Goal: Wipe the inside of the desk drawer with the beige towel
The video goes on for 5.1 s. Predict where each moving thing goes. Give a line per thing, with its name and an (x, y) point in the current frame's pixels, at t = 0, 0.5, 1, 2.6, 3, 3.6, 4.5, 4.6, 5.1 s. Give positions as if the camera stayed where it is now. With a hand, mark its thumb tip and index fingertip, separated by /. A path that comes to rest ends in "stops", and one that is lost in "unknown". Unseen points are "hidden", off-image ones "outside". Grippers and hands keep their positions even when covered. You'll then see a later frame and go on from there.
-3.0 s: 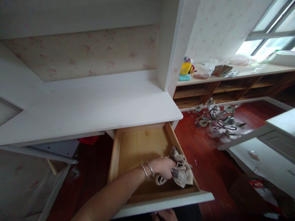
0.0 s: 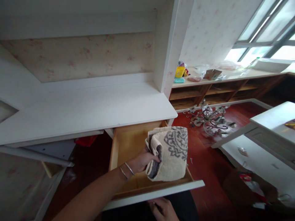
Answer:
beige patterned towel: (168, 153) (166, 155) (174, 156) (194, 169) (197, 184) (102, 197) (98, 181) (101, 177) (115, 141)
wooden desk drawer with white front: (145, 163) (145, 163) (147, 162) (146, 158) (146, 158) (147, 156) (141, 131) (142, 131) (141, 128)
left hand: (163, 163)/(165, 152) (166, 161)/(167, 150) (167, 158)/(174, 152) (184, 174)/(198, 168) (197, 198)/(201, 201) (94, 213)/(108, 208) (92, 184)/(91, 182) (95, 180)/(95, 178) (116, 139)/(114, 136)

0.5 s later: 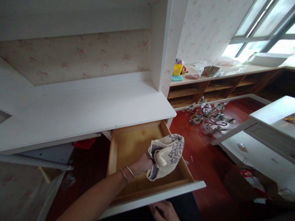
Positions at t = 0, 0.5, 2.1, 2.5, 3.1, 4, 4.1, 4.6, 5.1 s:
beige patterned towel: (166, 157) (174, 157) (195, 170) (198, 187) (99, 206) (96, 187) (99, 183) (112, 144) (118, 136)
wooden desk drawer with white front: (145, 165) (147, 164) (145, 160) (146, 159) (147, 158) (140, 132) (141, 131) (139, 130) (139, 130)
left hand: (166, 164)/(166, 151) (166, 160)/(174, 153) (184, 176)/(199, 169) (200, 202)/(204, 205) outside/(105, 219) (89, 192)/(88, 190) (92, 187)/(92, 185) (113, 142)/(111, 139) (121, 133)/(118, 132)

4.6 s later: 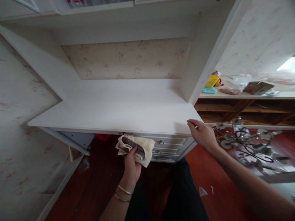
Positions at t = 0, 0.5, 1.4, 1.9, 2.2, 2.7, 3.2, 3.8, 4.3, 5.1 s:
beige patterned towel: (136, 149) (141, 142) (181, 150) (155, 151) (144, 147) (161, 146) (185, 154) (152, 152) (129, 139) (142, 115)
left hand: (137, 147)/(135, 143) (144, 139)/(142, 137) (181, 144)/(185, 143) (156, 146)/(158, 145) (144, 142)/(145, 140) (160, 141)/(160, 138) (183, 149)/(184, 149) (153, 147)/(152, 145) (139, 139)/(130, 134) (144, 117)/(146, 114)
right hand: (189, 124)/(186, 123) (194, 118)/(195, 119) stops

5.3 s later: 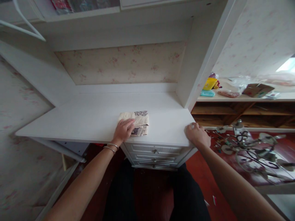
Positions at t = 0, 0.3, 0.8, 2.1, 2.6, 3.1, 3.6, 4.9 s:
left hand: (133, 126)/(136, 122) (134, 128)/(137, 121) (133, 131)/(138, 126) (144, 121)/(142, 115) (145, 123)/(142, 116) (155, 154)/(159, 153) (157, 157)/(160, 151) unknown

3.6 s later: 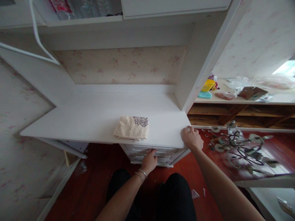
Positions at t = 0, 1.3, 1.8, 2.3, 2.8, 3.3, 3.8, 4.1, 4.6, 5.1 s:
beige patterned towel: (132, 128) (132, 128) (132, 128) (132, 125) (138, 146) (143, 161) (164, 159) (165, 160) (168, 199) (146, 197)
wooden desk drawer with white front: (153, 151) hidden (156, 186) (155, 190) stops
right hand: (186, 128)/(188, 127) (185, 129)/(188, 128) (161, 127)/(162, 119) (126, 134)/(127, 125) (136, 156)/(128, 149) (134, 175)/(130, 157) (164, 167)/(154, 155) (168, 167)/(158, 157) (172, 218)/(159, 198) (138, 220)/(134, 199)

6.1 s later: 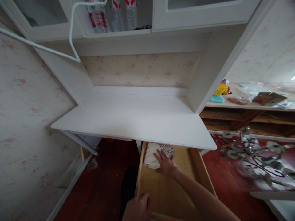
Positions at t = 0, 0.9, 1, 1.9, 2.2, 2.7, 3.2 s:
beige patterned towel: (159, 156) (186, 192) (187, 197) (156, 163) (157, 154) (179, 157) (187, 197)
right hand: (158, 171)/(154, 154) (198, 208)/(179, 190) (200, 216)/(180, 196) (155, 170)/(149, 161) (157, 163)/(152, 152) (185, 165)/(175, 155) (196, 204)/(182, 196)

